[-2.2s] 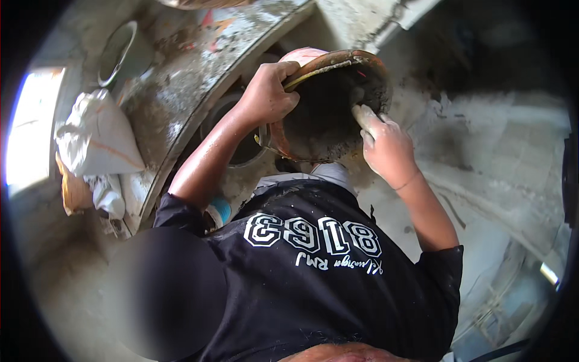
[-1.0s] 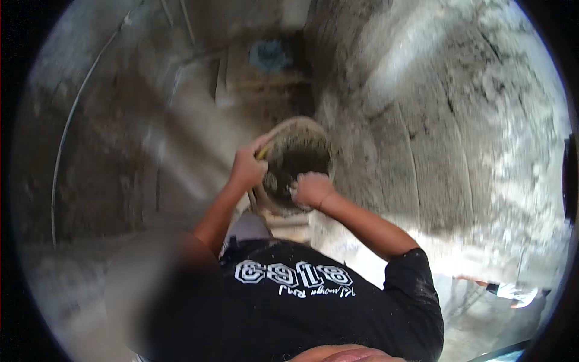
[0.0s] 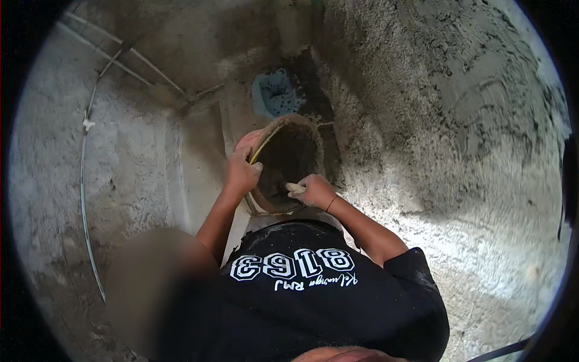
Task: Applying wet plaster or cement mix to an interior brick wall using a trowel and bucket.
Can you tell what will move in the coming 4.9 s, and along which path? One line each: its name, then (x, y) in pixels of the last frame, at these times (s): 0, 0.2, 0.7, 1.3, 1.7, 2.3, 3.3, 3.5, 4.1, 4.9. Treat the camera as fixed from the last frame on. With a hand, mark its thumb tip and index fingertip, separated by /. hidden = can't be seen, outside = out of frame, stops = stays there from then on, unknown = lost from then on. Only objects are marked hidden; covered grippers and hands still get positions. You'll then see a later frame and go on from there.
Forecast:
pink mortar bucket: (282, 163) (292, 135) (306, 86) (284, 55) (262, 48) (255, 23) outside outside outside outside
wooden-handled trowel: (283, 186) (286, 160) (319, 117) (300, 90) (283, 74) (281, 22) outside outside outside outside
left hand: (256, 164)/(257, 151) (266, 132)/(267, 118) (278, 82)/(283, 69) (260, 52)/(268, 37) (240, 44)/(244, 39) (230, 21)/(233, 19) outside outside outside outside
right hand: (290, 198)/(300, 192) (298, 173)/(307, 170) (333, 140)/(343, 136) (318, 106)/(330, 103) (297, 86)/(310, 85) (296, 30)/(309, 30) outside outside outside outside

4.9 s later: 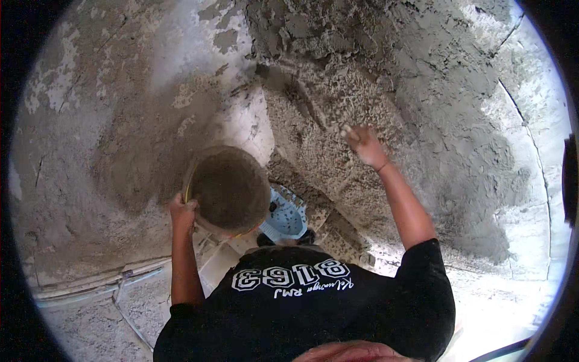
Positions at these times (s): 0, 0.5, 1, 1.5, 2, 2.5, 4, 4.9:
pink mortar bucket: (227, 191) (246, 188) (236, 194) (232, 198) (233, 198) (236, 199) (251, 196) (261, 191)
wooden-handled trowel: (327, 116) (341, 92) (323, 66) (316, 112) (329, 72) (329, 108) (340, 129) (269, 199)
left hand: (195, 202)/(192, 191) (218, 192)/(218, 185) (209, 200)/(208, 188) (205, 205)/(205, 197) (212, 203)/(208, 194) (211, 202)/(209, 195) (226, 199)/(224, 190) (246, 196)/(245, 182)
right hand: (345, 135)/(349, 137) (343, 127)/(353, 125) (319, 98)/(326, 96) (323, 138)/(326, 129) (329, 104)/(336, 97) (337, 130)/(347, 122) (351, 162)/(357, 157) (272, 218)/(274, 214)

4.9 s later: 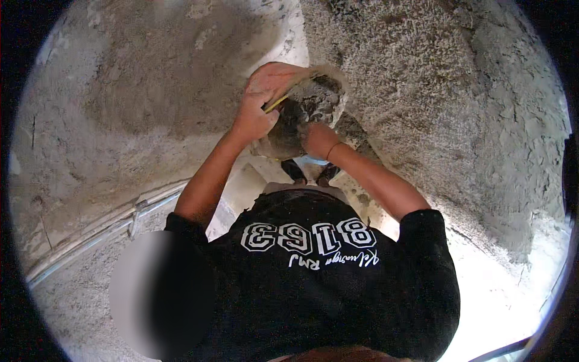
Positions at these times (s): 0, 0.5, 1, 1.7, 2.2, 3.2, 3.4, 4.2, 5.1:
pink mortar bucket: (295, 109) (283, 102) (296, 104) (233, 124) (243, 127) (252, 122) (249, 124) (236, 128) (235, 133)
wooden-handled trowel: (302, 119) (287, 112) (330, 124) (272, 117) (358, 9) (363, 14) (394, 3) (381, 13) (366, 85)
left hand: (276, 113)/(276, 97) (246, 110)/(242, 97) (259, 109)/(255, 97) (200, 143)/(198, 136) (212, 141)/(208, 134) (224, 131)/(221, 122) (222, 135)/(220, 125) (209, 138)/(208, 135) (209, 144)/(206, 139)
right hand: (304, 141)/(305, 136) (308, 143)/(306, 125) (355, 149)/(359, 135) (335, 103)/(336, 90) (378, 43)/(387, 47) (370, 46)/(379, 39) (391, 39)/(405, 31) (378, 29)/(388, 22) (368, 118)/(368, 106)

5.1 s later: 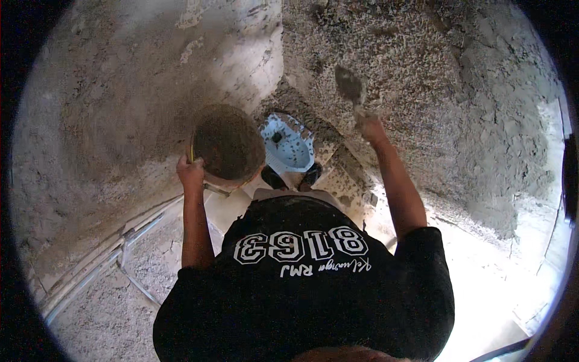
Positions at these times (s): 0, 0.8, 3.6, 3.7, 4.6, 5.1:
pink mortar bucket: (226, 147) (234, 155) (246, 155) (244, 157) (257, 147) (260, 145)
wooden-handled trowel: (352, 93) (337, 148) (273, 109) (270, 112) (293, 99) (298, 100)
left hand: (199, 161)/(195, 155) (212, 170)/(210, 164) (230, 166)/(230, 167) (234, 162)/(234, 162) (241, 156)/(239, 155) (246, 153)/(245, 153)
right hand: (355, 125)/(354, 113) (343, 171)/(340, 164) (278, 112)/(277, 111) (285, 110)/(285, 108) (310, 100)/(306, 98) (304, 103)/(299, 106)

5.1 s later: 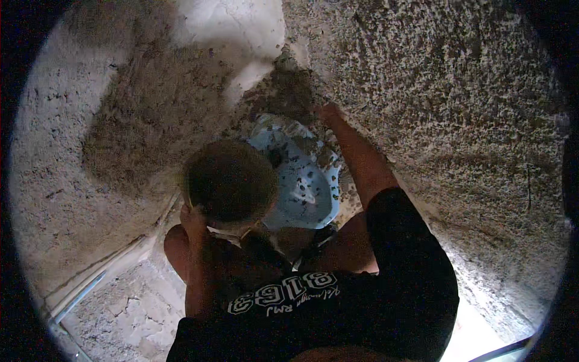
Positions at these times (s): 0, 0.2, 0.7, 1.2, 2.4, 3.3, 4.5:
pink mortar bucket: (230, 186) (227, 187) (247, 175) (240, 195) (45, 205) (84, 219) (75, 219)
wooden-handled trowel: (306, 94) (309, 92) (346, 84) (324, 121) hidden hidden hidden
left hand: (200, 204)/(201, 201) (195, 208)/(195, 203) (220, 193)/(216, 190) (198, 215)/(194, 219) (52, 290)/(53, 277) (77, 292)/(78, 280) (64, 271)/(73, 252)
right hand: (317, 99)/(308, 106) (323, 106)/(320, 112) (367, 105)/(377, 108) (363, 154)/(369, 133) unknown

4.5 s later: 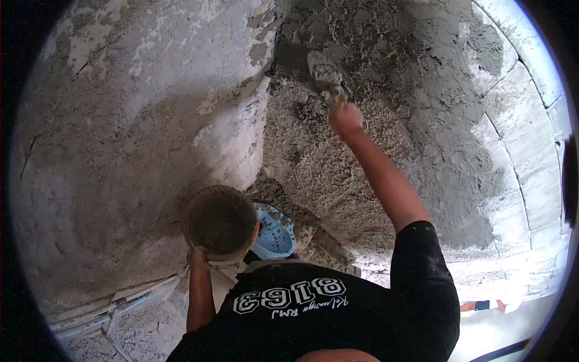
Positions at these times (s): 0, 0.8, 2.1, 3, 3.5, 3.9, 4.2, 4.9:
pink mortar bucket: (221, 224) (220, 227) (229, 219) (217, 230) (221, 228) (220, 231) (214, 239) (209, 255)
wooden-handled trowel: (328, 79) (332, 60) (335, 42) (353, 23) (339, 37) (337, 86) (338, 44) (349, 115)
left hand: (200, 245)/(199, 242) (202, 252)/(202, 249) (210, 236)/(210, 235) (199, 250)/(200, 249) (205, 247)/(203, 248) (204, 248)/(206, 249) (199, 249)/(201, 253) (204, 272)/(201, 274)
right hand: (330, 108)/(339, 103) (337, 94)/(340, 89) (329, 67)/(335, 65) (369, 41)/(373, 40) (348, 58)/(355, 61) (347, 106)/(351, 102) (345, 71)/(349, 66) (356, 141)/(357, 133)

